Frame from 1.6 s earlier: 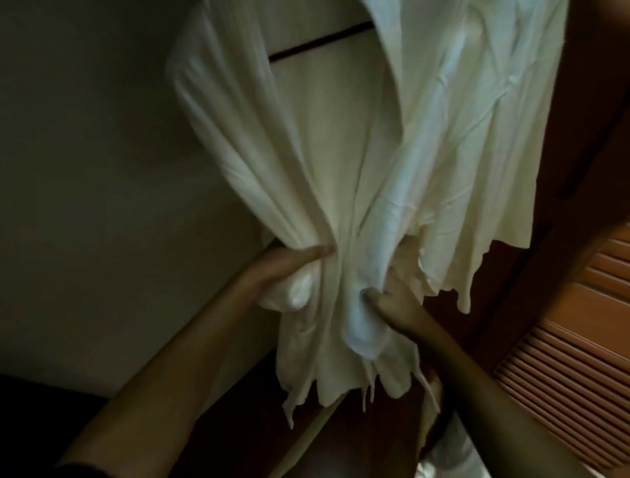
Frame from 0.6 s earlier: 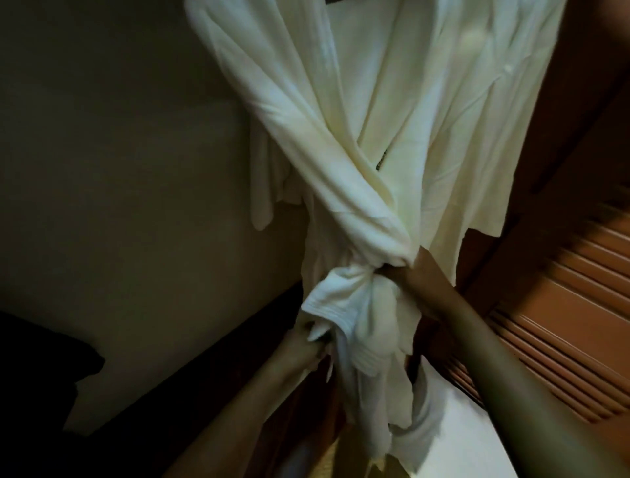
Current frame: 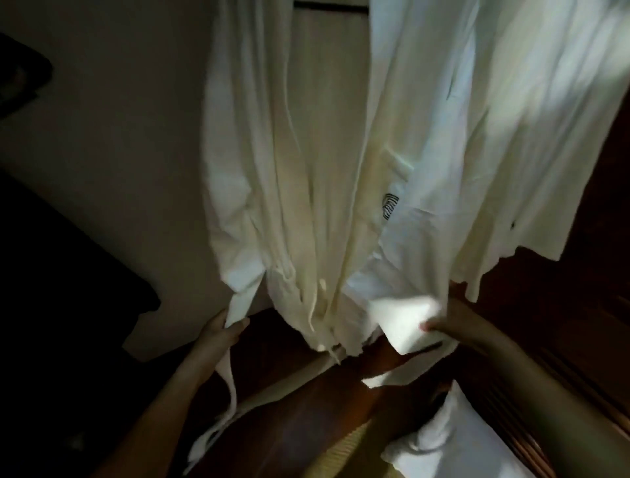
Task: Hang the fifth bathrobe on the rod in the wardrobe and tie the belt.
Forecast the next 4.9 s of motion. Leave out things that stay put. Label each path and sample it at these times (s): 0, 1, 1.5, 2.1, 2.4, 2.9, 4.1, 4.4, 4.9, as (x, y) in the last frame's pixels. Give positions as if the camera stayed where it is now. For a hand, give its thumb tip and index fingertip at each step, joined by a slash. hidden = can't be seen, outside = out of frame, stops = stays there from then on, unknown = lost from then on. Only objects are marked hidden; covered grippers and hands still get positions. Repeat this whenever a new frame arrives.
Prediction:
white bathrobe: (330, 187) (355, 221) (347, 217) (335, 205) stops
white bathrobe belt: (239, 310) (336, 345) (302, 365) (313, 362) (282, 362) (361, 343) (355, 319) (351, 321) (342, 309)
left hand: (248, 318)/(248, 310) (368, 389)/(356, 369) (317, 388)/(304, 365) (324, 391)/(328, 382) (277, 390)/(280, 362) (349, 362)/(364, 355) (332, 325)/(339, 319) (341, 344)/(350, 348) (322, 315)/(337, 309)
right hand: (423, 328)/(424, 297) (389, 349)/(406, 337) (451, 281)/(455, 279) (379, 357)/(383, 349) (434, 331)/(426, 314) (364, 383)/(362, 376) (395, 340)/(382, 349) (379, 338)/(381, 360) (374, 331)/(363, 339)

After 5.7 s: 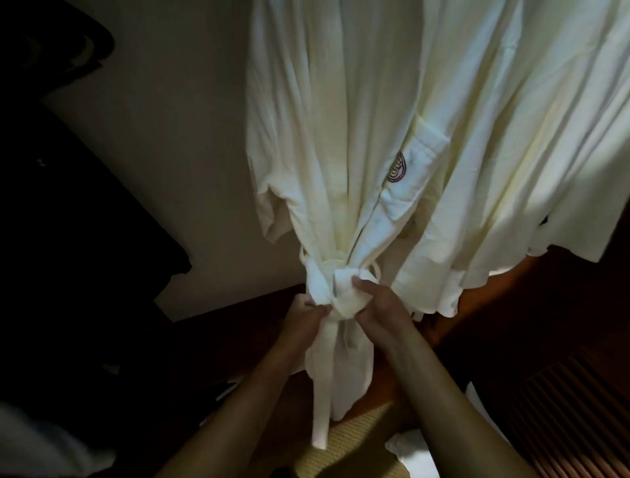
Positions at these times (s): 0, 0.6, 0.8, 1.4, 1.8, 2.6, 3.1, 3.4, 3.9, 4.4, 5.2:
white bathrobe: (345, 182) (345, 182) (345, 182) (345, 182) (345, 182) (345, 182) (345, 182) (352, 169) (347, 123) (347, 126) (332, 134)
white bathrobe belt: (337, 294) (358, 276) (355, 276) (347, 312) (348, 306) (349, 265) (352, 256) (310, 205) stops
left hand: (335, 304)/(328, 300) (352, 296)/(360, 284) (347, 289)/(359, 281) (336, 325)/(323, 313) (336, 309)/(335, 303) (323, 299)/(326, 307) (328, 307)/(334, 312) (309, 287)/(322, 277) (289, 137)/(286, 118) outside outside
right hand: (349, 279)/(344, 278) (360, 283)/(387, 270) (352, 285)/(369, 279) (455, 218)/(460, 214) (380, 357)/(381, 362) (407, 190)/(413, 210) (344, 283)/(356, 295) (353, 290)/(353, 283) (352, 136)/(347, 116) outside outside

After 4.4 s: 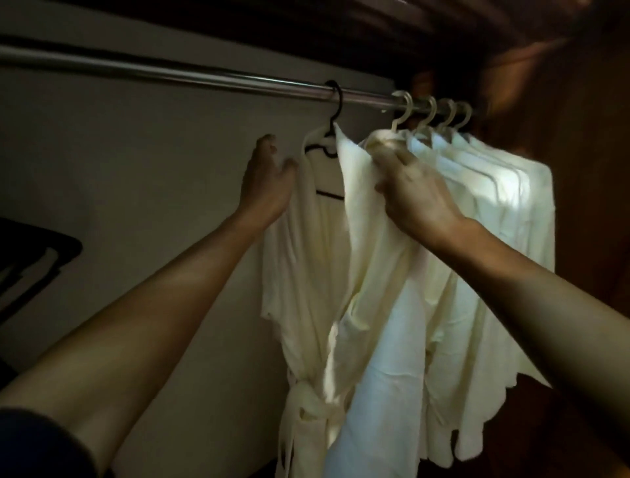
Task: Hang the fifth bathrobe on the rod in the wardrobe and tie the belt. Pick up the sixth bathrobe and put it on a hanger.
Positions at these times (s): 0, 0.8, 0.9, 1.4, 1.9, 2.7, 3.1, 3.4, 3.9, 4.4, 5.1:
white bathrobe: (340, 315) (318, 315) (322, 315) (322, 306) (343, 310) (340, 317) (348, 308) (347, 306) (330, 312) (338, 316) (465, 441)
left hand: (292, 158)/(275, 141) (287, 140)/(282, 139) (266, 182)/(250, 179) (296, 167)/(283, 153) (355, 198)/(350, 200) (365, 192)/(370, 204) (380, 207)/(363, 208) (371, 201)/(361, 216) (354, 207)/(344, 215) (360, 307)/(362, 281) outside
right hand: (389, 185)/(377, 157) (369, 151)/(368, 153) (372, 152)/(368, 155) (376, 157)/(375, 159) (413, 237)/(428, 222) (423, 193)/(431, 185) (436, 140)/(432, 150) (418, 177)/(411, 187) (430, 281)/(435, 258) (536, 432)/(531, 431) unknown

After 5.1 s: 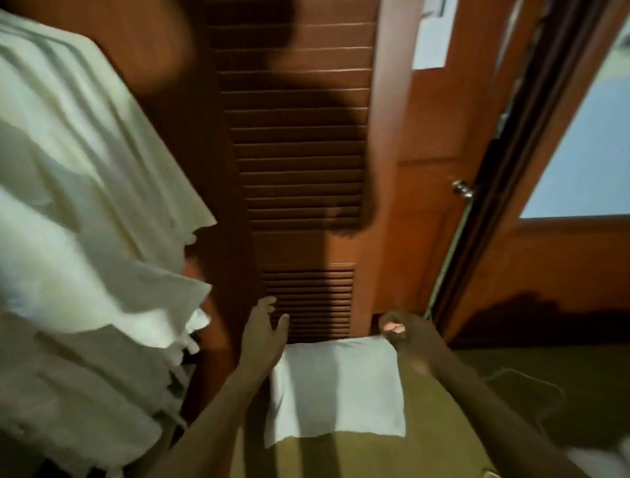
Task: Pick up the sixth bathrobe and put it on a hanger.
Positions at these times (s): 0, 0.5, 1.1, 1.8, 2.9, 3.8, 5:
left hand: (283, 317)/(274, 302) (515, 342)/(523, 342) outside outside unknown
right hand: (386, 331)/(379, 327) outside outside outside unknown

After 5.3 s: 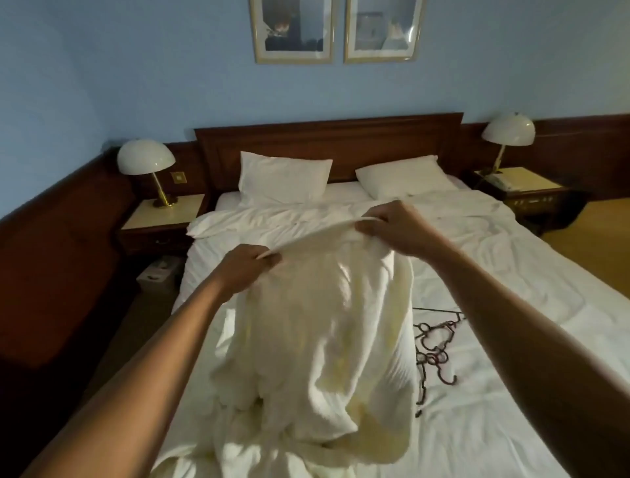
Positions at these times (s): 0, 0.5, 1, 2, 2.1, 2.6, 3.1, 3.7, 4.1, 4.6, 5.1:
white bathrobe: (320, 350) (342, 394) (353, 395) (360, 380) (364, 353) (363, 285) (365, 271) (365, 271) (336, 256) (346, 250) (337, 237)
dark red plastic hanger: (428, 363) (428, 363) (407, 364) (376, 297) (366, 294) (352, 274) (347, 257) (354, 181) (370, 192) (350, 163) (342, 128)
left hand: (281, 254)/(268, 273) (321, 354)/(320, 360) (351, 362)/(351, 370) (325, 304)/(331, 304) (334, 277)/(335, 276) (343, 184)/(356, 191) (345, 159)/(362, 174) (355, 252)/(343, 253) (258, 146)/(255, 148) (339, 147)/(325, 140) (321, 120)/(300, 139)
right hand: (359, 222)/(365, 234) (411, 360)/(406, 358) (416, 387)/(428, 397) (419, 286)/(409, 287) (410, 276)/(400, 279) (395, 248)/(387, 251) (395, 230)/(388, 236) (415, 153)/(405, 157) (418, 168)/(408, 172) (409, 140)/(399, 141) (344, 215)/(351, 203)

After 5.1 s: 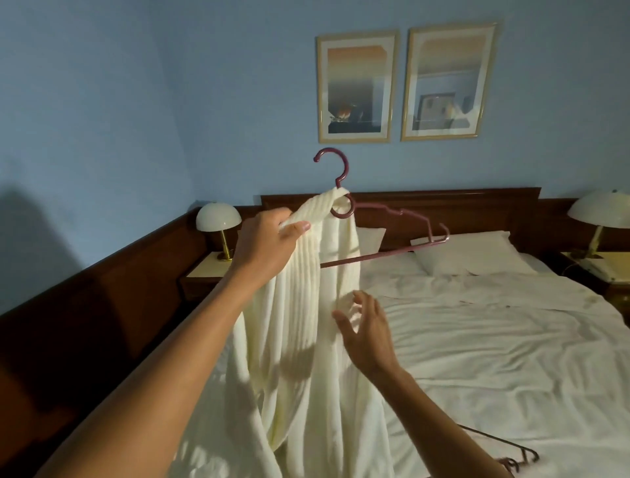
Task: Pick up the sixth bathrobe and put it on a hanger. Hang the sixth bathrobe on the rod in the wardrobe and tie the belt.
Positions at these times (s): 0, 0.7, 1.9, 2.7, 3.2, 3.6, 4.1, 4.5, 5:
white bathrobe: (305, 345) (350, 319) (351, 308) (397, 240) (447, 242) (326, 275) outside hidden hidden
dark red plastic hanger: (345, 222) (329, 226) (361, 186) (422, 44) (479, 61) (381, 161) outside hidden hidden
left hand: (305, 221)/(279, 239) (293, 225)/(276, 237) (285, 239)/(266, 209) (324, 291)/(287, 241) (396, 276)/(389, 258) (240, 269)/(243, 265) unknown
right hand: (336, 312)/(351, 298) (458, 145)/(451, 172) (395, 171)/(406, 184) (465, 44)/(473, 73) (514, 80)/(518, 106) (407, 185)/(414, 205) outside unknown

